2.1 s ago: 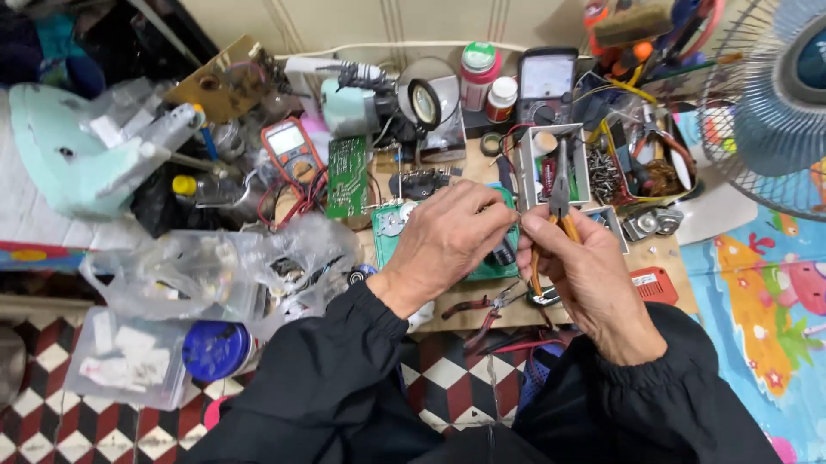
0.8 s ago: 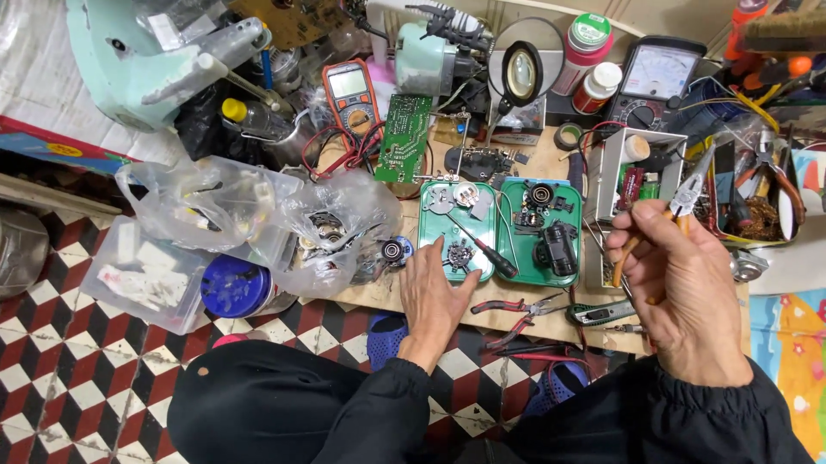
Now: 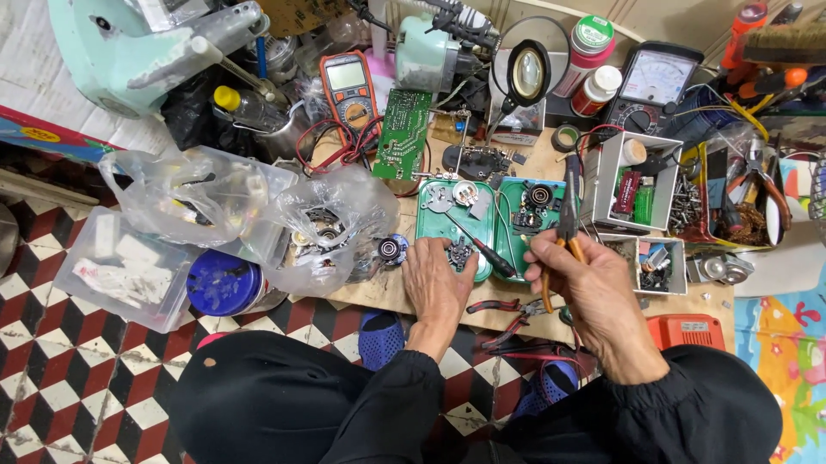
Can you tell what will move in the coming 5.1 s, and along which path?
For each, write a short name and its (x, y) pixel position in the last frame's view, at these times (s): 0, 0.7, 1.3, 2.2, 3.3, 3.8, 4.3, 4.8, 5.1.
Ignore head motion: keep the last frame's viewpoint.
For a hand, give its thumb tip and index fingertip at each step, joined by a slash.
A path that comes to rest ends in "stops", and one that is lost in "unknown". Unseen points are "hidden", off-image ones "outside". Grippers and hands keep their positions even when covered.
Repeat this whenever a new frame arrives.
orange-handled needle-nose pliers: (565, 237) (498, 234) (503, 265) (611, 333) (560, 307) stops
small black plastic switch assembly with metal contacts: (460, 254) (460, 254) (460, 254) (460, 254) (460, 254) (467, 250) (507, 249) (565, 207) (579, 180)
left hand: (477, 259)/(448, 244) (463, 251)/(469, 252) (420, 235)/(422, 235) (458, 235)/(457, 233) (416, 234)/(418, 235) (454, 248)/(456, 247) (489, 241)/(487, 241) (528, 200)/(527, 198) (539, 172)/(537, 170)
right hand: (538, 243)/(533, 243) (480, 248)/(480, 254) (494, 276)/(504, 308) (553, 319)/(543, 305) (443, 268)/(485, 239) (457, 265)/(486, 231) (490, 268)/(527, 225) (549, 217)/(561, 184) (566, 194)/(568, 164)

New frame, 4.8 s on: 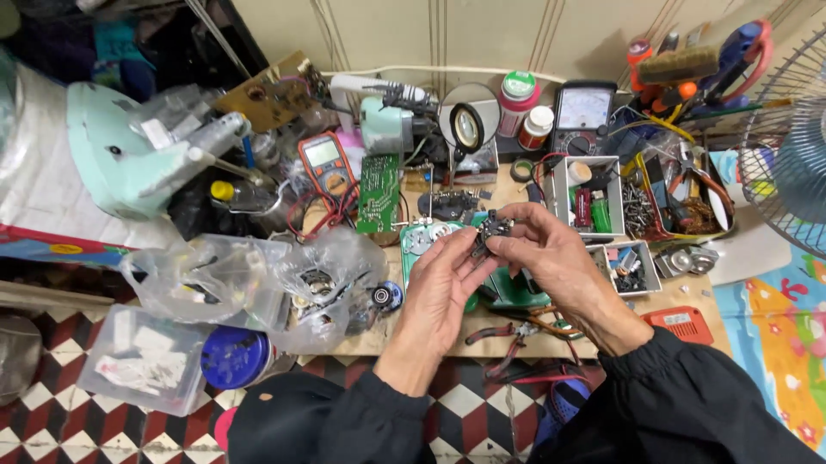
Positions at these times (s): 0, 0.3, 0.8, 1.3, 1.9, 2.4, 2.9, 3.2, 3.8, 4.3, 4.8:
small black plastic switch assembly with metal contacts: (493, 232) (492, 212) (490, 207) (488, 209) (486, 216) (485, 219) (483, 222) (483, 223) (483, 224) (480, 228) (477, 231)
left hand: (470, 232)/(472, 231) (472, 208)/(473, 207) (468, 196)/(472, 198) (464, 198)/(469, 202) (470, 210)/(470, 214) (467, 216)/(468, 219) (465, 221)/(464, 225) (466, 222)/(465, 227) (464, 224)/(465, 229) (459, 227)/(463, 234) (458, 232)/(462, 239)
right hand: (490, 242)/(498, 215) (496, 222)/(497, 198) (498, 212)/(497, 194) (496, 221)/(495, 203) (498, 229)/(493, 209) (496, 235)/(493, 209) (493, 237)/(491, 212) (493, 239)/(489, 212) stops

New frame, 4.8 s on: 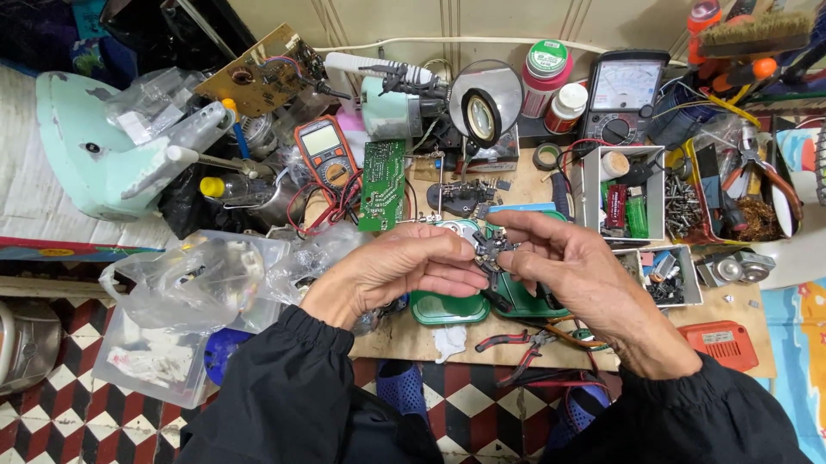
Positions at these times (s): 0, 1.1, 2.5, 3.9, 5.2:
small black plastic switch assembly with metal contacts: (489, 247) (487, 251) (496, 246) (512, 236) (497, 256)
left hand: (466, 251)/(472, 257) (464, 254)/(467, 262) (472, 256)/(474, 252) (488, 249)/(491, 233) (479, 255)/(483, 237)
right hand: (508, 266)/(499, 221) (502, 264)/(494, 225) (487, 261)/(495, 229) (500, 249)/(513, 221) (511, 249)/(513, 241)

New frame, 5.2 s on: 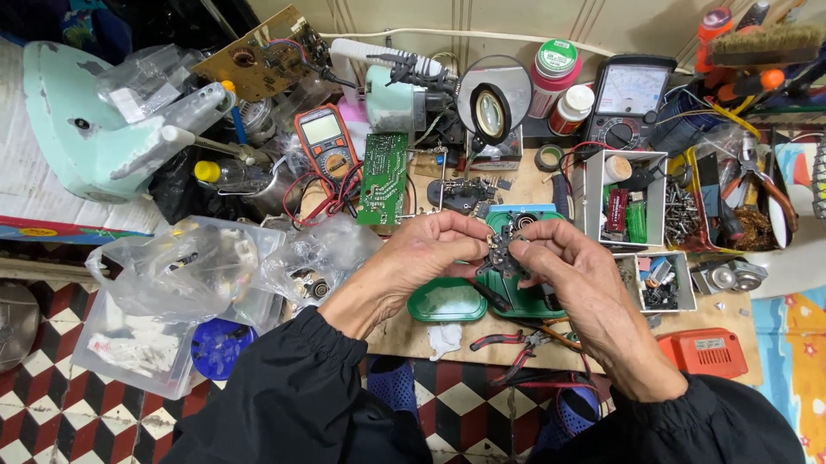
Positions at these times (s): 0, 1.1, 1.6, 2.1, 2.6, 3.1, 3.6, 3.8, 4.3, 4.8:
small black plastic switch assembly with metal contacts: (502, 254) (490, 276) (492, 276) (501, 266) (504, 266) (509, 264) (510, 273) stops
left hand: (485, 251)/(488, 234) (476, 263)/(484, 237) (480, 261)/(485, 238) (483, 255)/(496, 233) (495, 258)/(499, 234) (498, 248)/(504, 243) (505, 255)/(507, 248) (496, 256)/(505, 249) (498, 256)/(504, 250) (496, 271)/(505, 256)
right hand: (517, 248)/(518, 239) (508, 263)/(495, 250) (503, 261)/(487, 243) (506, 258)/(496, 238) (516, 256)/(510, 239) (521, 253)/(516, 234) (523, 260)/(516, 240) (520, 272)/(514, 249) (520, 277)/(514, 250) (533, 271)/(523, 258)

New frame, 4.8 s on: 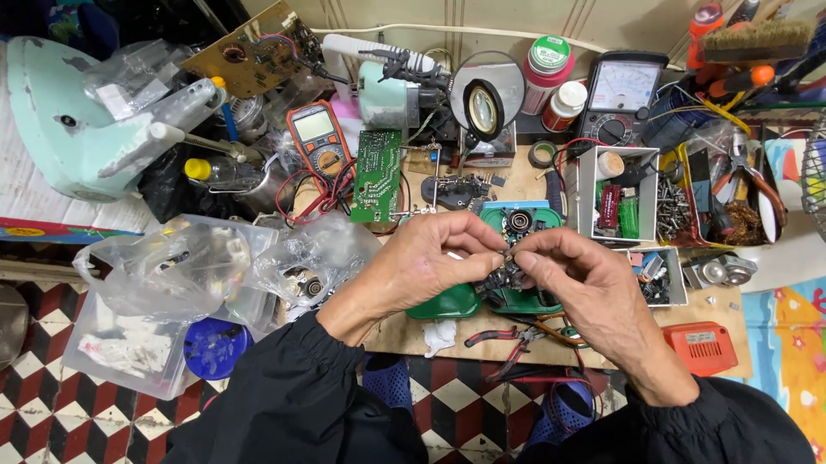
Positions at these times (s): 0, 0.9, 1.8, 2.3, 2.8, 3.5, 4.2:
small black plastic switch assembly with metal contacts: (502, 276) (493, 286) (493, 266) (492, 258) (486, 253) (487, 261) (494, 261)
left hand: (489, 268)/(499, 253) (486, 265)/(495, 252) (486, 261)/(491, 237) (493, 268)/(500, 233) (494, 273)/(504, 235) (485, 286)/(498, 233) (475, 252)/(498, 232)
right hand: (527, 268)/(516, 254) (515, 266)/(507, 269) (520, 261)/(514, 262) (514, 259)/(512, 260) (513, 264)/(510, 260) (521, 262)/(511, 264) (525, 255)/(511, 255)

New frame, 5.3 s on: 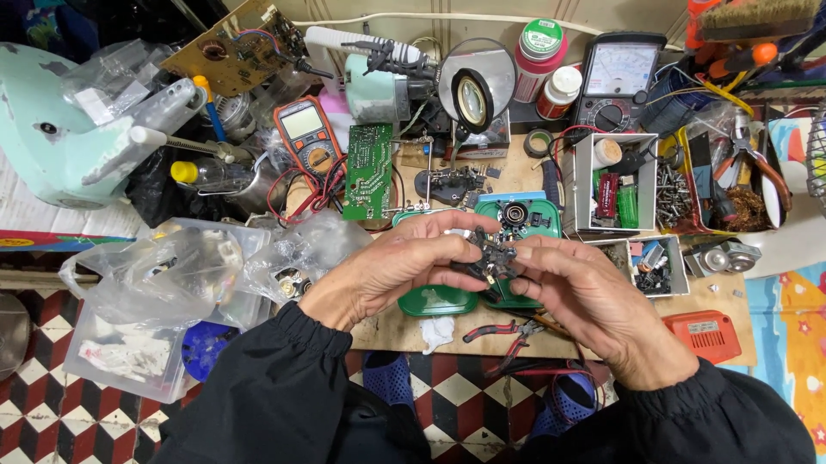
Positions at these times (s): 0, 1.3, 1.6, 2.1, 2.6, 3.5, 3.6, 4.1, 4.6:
left hand: (472, 255)/(496, 226) (459, 257)/(503, 216) (463, 255)/(504, 213) (466, 250)/(504, 210) (465, 250)/(504, 209) (467, 262)/(509, 215) (467, 264)/(510, 217) (468, 269)/(513, 226) (464, 267)/(509, 233)
right hand: (525, 253)/(509, 253) (517, 268)/(515, 262) (527, 254)/(514, 242) (539, 244)/(513, 234) (534, 249)/(510, 238) (529, 259)/(518, 260) (528, 262)/(518, 263) (528, 266)/(520, 259) (522, 267)/(513, 265)

